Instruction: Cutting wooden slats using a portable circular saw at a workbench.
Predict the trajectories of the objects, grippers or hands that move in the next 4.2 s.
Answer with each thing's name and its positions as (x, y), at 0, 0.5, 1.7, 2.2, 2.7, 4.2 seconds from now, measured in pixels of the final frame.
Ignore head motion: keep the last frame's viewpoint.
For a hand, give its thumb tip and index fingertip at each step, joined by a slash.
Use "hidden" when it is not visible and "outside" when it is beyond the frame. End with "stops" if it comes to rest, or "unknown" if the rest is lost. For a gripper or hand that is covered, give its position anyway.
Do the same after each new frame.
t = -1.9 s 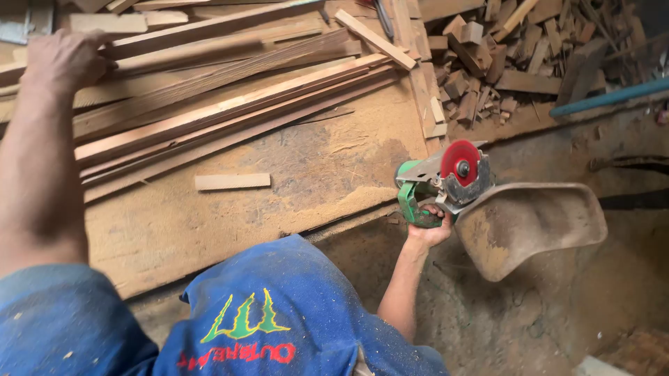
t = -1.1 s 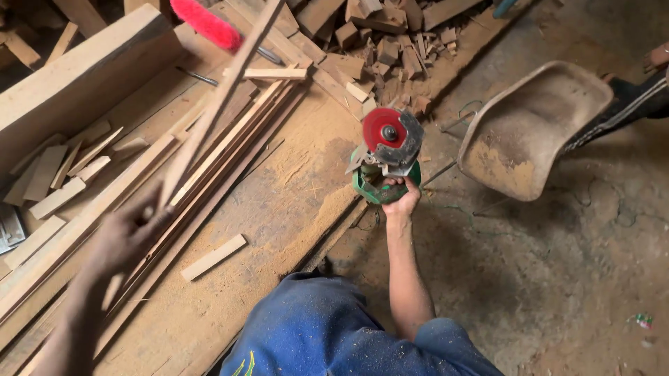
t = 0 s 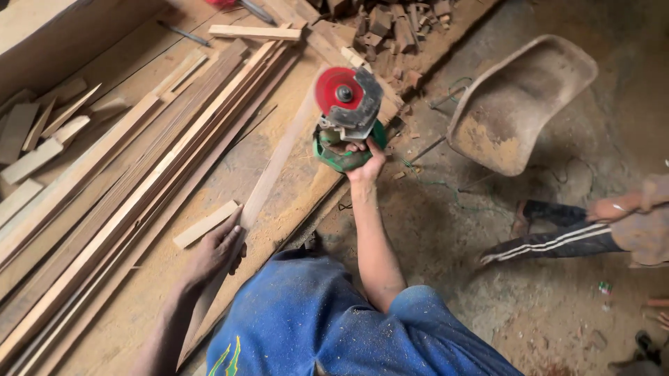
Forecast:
green portable circular saw with red blade: (348, 118) (349, 122) (349, 128) (349, 130) (348, 128) (300, 144)
long wooden slat: (251, 209) (267, 195) (270, 191) (268, 199) (265, 201) (131, 251)
left hand: (239, 228)/(244, 207) (247, 225)/(253, 202) (253, 217)/(257, 195) (249, 232)/(251, 209) (242, 241)/(241, 219) (106, 273)/(122, 255)
right hand: (369, 137)/(368, 134) (375, 138)/(366, 140) (368, 146)/(366, 147) (368, 147)/(366, 149) (368, 146)/(365, 147) (323, 146)/(317, 114)

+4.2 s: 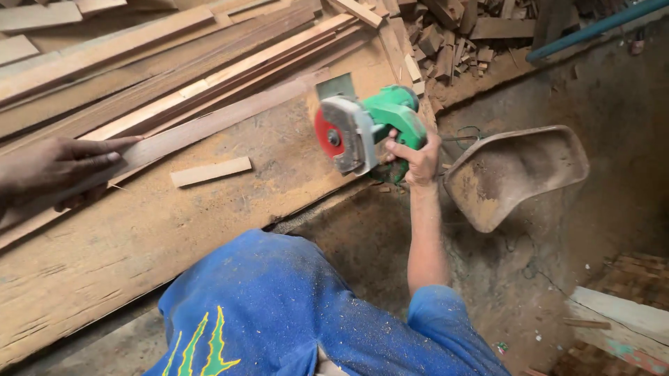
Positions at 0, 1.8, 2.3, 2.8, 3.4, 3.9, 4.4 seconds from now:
green portable circular saw with red blade: (368, 131) (399, 115) (398, 118) (398, 125) (390, 128) (393, 137) (392, 138)
long wooden slat: (78, 65) hidden hidden hidden (275, 153) (305, 153) (314, 146)
right hand: (390, 142)/(397, 112) (408, 141)/(408, 140) (409, 144)/(406, 141) (408, 152)/(405, 150) (405, 157)/(395, 155) (404, 160)/(397, 161) (398, 162)/(394, 162)

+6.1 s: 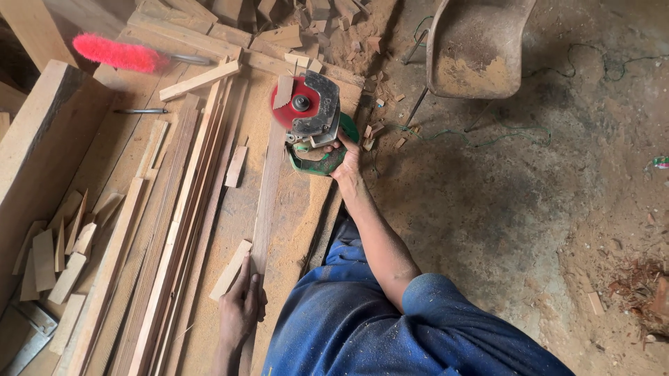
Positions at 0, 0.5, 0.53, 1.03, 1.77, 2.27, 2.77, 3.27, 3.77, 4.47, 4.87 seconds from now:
green portable circular saw with red blade: (314, 122) (317, 120) (315, 121) (258, 151) (252, 154) (265, 104) (294, 101) (300, 107) (299, 119) (296, 116) (293, 118)
long wooden slat: (262, 230) (207, 259) (202, 263) (161, 275) (165, 282) (140, 364) outside (209, 212) (247, 187) (244, 197) (243, 205)
left hand: (256, 278)/(247, 257) (200, 292)/(199, 272) (194, 292)/(194, 272) (150, 300)/(159, 282) (159, 297)/(170, 273) (109, 330)/(119, 309) (66, 347)/(69, 333) (205, 240)/(203, 222) (245, 193)/(241, 173) (242, 218)/(234, 196) (241, 230)/(232, 208)
right hand: (341, 130)/(340, 134) (346, 126)/(343, 125) (346, 126)/(343, 124) (276, 147)/(264, 112) (266, 143)/(258, 120) (292, 88)/(291, 87) (324, 106)/(320, 104) (329, 116)/(327, 119) (326, 127)/(325, 132) (323, 126)/(322, 127) (322, 127)/(321, 127)

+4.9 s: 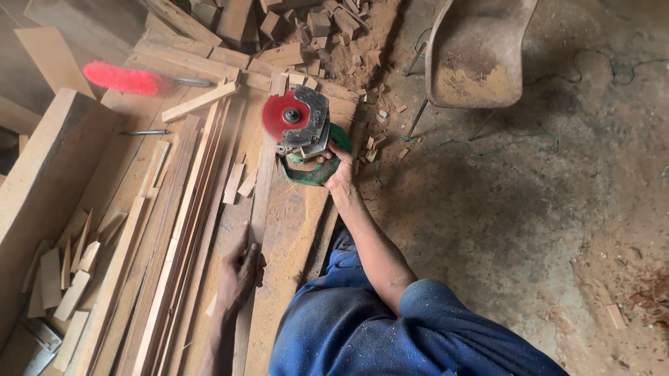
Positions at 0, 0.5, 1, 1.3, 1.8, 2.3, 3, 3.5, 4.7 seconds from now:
green portable circular saw with red blade: (303, 135) (301, 134) (299, 135) (301, 134) (300, 134) (310, 135) (313, 134) (310, 132) (260, 173)
long wooden slat: (257, 221) (258, 205) (256, 214) (259, 217) (257, 225) (250, 256) (266, 204) (263, 211) (179, 277)
left hand: (255, 246)/(246, 224) (257, 222)/(248, 201) (256, 238)/(245, 215) (260, 246)/(248, 223) (256, 260)/(245, 238) (243, 298)/(237, 275) (266, 205)/(261, 184) (263, 221)/(255, 200) (175, 284)/(179, 268)
right hand: (332, 141)/(331, 142) (330, 144)/(330, 143) (330, 144)/(330, 142) (332, 144)/(332, 142) (331, 144)/(331, 144) (338, 146)/(336, 144) (339, 142)/(339, 143) (337, 142)/(337, 142) (277, 165)/(260, 135)

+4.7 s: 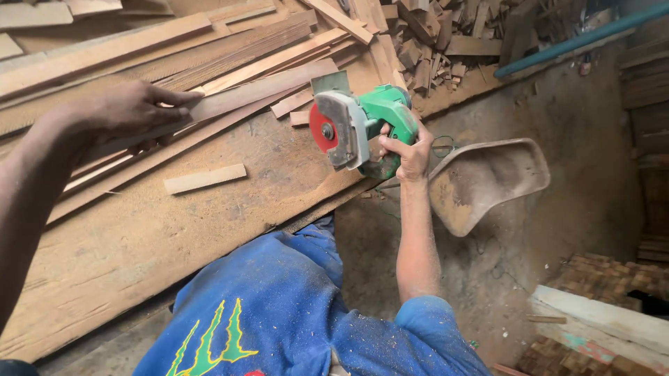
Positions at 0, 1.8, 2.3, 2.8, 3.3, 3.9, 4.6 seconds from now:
green portable circular saw with red blade: (358, 125) (390, 107) (388, 118) (381, 126) stops
long wooden slat: (84, 57) (13, 112) (288, 132) (319, 130) (311, 137) (297, 142) (276, 157)
left hand: (189, 114)/(196, 102) (80, 69)/(92, 77) (292, 140)/(295, 125) (329, 139)/(332, 120) (318, 151)/(322, 129) (304, 162)/(302, 137) (276, 181)/(276, 155)
right hand: (382, 139)/(393, 106) (399, 132)/(396, 132) (396, 142)/(391, 146) (388, 150)/(385, 151) stops

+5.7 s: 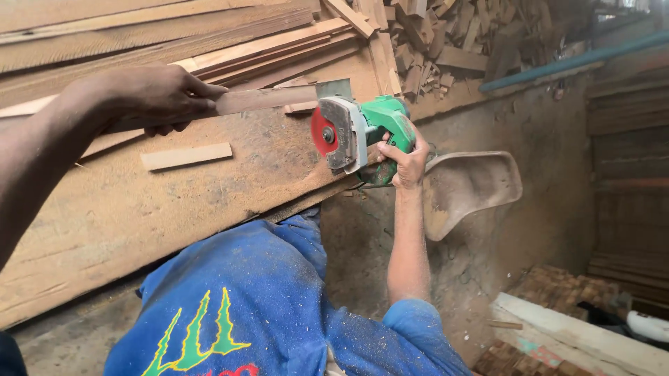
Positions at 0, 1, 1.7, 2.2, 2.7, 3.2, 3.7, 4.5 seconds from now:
green portable circular saw with red blade: (358, 132) (384, 104) (370, 130) (362, 137) (360, 136) (361, 136) (363, 137) (356, 128)
long wooden slat: (204, 104) (51, 31) (300, 141) (316, 140) (303, 146) (302, 151) (290, 157) (216, 92)
left hand: (214, 109)/(220, 97) (58, 36)/(70, 26) (298, 145)/(303, 128) (315, 143)/(322, 124) (299, 152)/(304, 130) (294, 161)/(297, 138) (280, 169)/(282, 144) (197, 93)/(202, 88)
right hand: (380, 145)/(392, 115) (399, 134)/(395, 129) (376, 155)/(371, 152) (366, 162)/(363, 164) (363, 162)/(360, 164) (366, 161)/(363, 162) (368, 162)/(363, 163) (381, 150)/(382, 145)

